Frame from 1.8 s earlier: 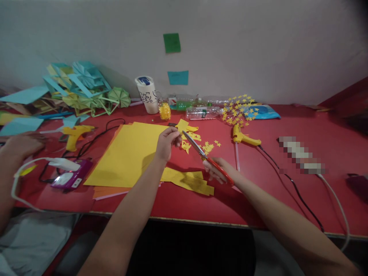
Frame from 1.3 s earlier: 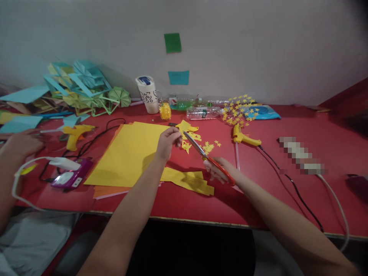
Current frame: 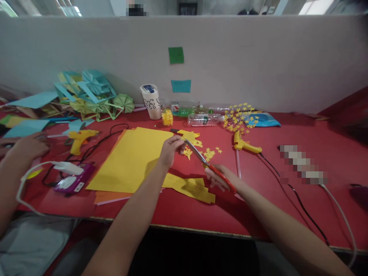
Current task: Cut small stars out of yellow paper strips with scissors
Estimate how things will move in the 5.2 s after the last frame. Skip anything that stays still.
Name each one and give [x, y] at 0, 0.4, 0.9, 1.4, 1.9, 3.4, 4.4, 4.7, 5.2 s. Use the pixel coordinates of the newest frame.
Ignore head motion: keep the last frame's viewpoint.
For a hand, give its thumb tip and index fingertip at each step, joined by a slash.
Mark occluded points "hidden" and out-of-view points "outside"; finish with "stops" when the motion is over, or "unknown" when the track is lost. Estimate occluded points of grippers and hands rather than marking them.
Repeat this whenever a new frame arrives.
red-handled scissors: [207, 164] [207, 164] [208, 164] [208, 164] [207, 164] [207, 164] [206, 164] [207, 164] [215, 154]
small yellow paper piece: [187, 136] [188, 137] [188, 137] [187, 137] [187, 138] [189, 136] [189, 136] [189, 135] [192, 143]
right hand: [200, 169]/[210, 178] [200, 170]/[211, 178] [200, 171]/[211, 180] [200, 171]/[211, 179] [200, 170]/[211, 179] [202, 168]/[209, 179] [200, 169]/[210, 178] [199, 170]/[211, 177] [209, 158]/[212, 169]

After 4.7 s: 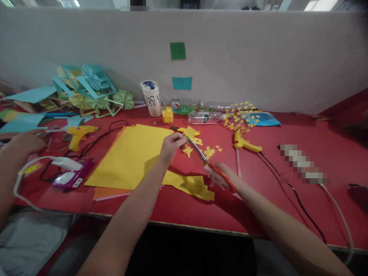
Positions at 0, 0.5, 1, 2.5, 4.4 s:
red-handled scissors: [206, 162] [215, 152] [230, 143] [232, 145] [226, 146]
white tumbler with blue lid latch: [152, 99] [152, 99] [152, 99] [148, 99] [158, 184]
small yellow paper piece: [190, 133] [192, 140] [212, 152] stops
left hand: [186, 139]/[184, 143] [189, 143]/[186, 146] [204, 155]/[200, 159] [154, 96]/[139, 87] [143, 169]/[147, 157]
right hand: [199, 168]/[210, 175] [209, 156]/[212, 167] [217, 152]/[226, 159] [218, 149]/[224, 162] [214, 152]/[220, 158]

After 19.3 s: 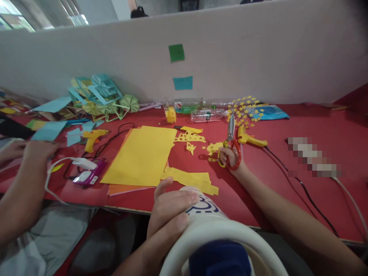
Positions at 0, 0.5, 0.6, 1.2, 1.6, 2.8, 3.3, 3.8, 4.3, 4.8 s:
white tumbler with blue lid latch: [210, 236] [209, 232] [209, 232] [210, 233] [209, 233] [215, 239] [182, 208] [166, 193] [160, 187] [161, 184]
left hand: [183, 221]/[197, 201] [183, 230]/[195, 212] [182, 227]/[195, 215] [185, 221]/[202, 197] [184, 220]/[201, 199] [183, 219]/[195, 204] unknown

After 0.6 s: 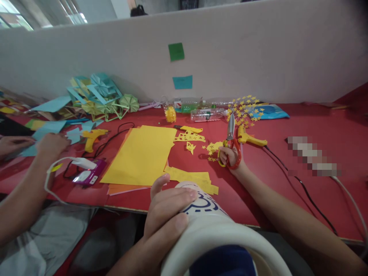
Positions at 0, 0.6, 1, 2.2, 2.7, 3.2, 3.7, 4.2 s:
white tumbler with blue lid latch: [208, 232] [209, 233] [208, 233] [215, 239] [182, 208] [166, 193] [160, 187] [160, 184]
left hand: [181, 227]/[194, 214] [184, 221]/[201, 196] [183, 219]/[201, 198] [182, 219]/[194, 204] unknown

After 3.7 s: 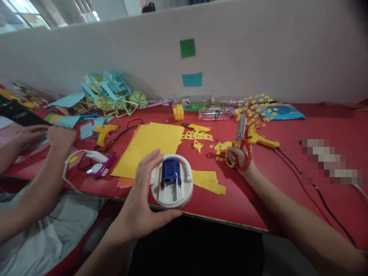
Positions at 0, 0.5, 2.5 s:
white tumbler with blue lid latch: [171, 182] [172, 179] [166, 97]
left hand: [178, 206]/[165, 157] [173, 201]/[169, 182] [173, 109]/[168, 105]

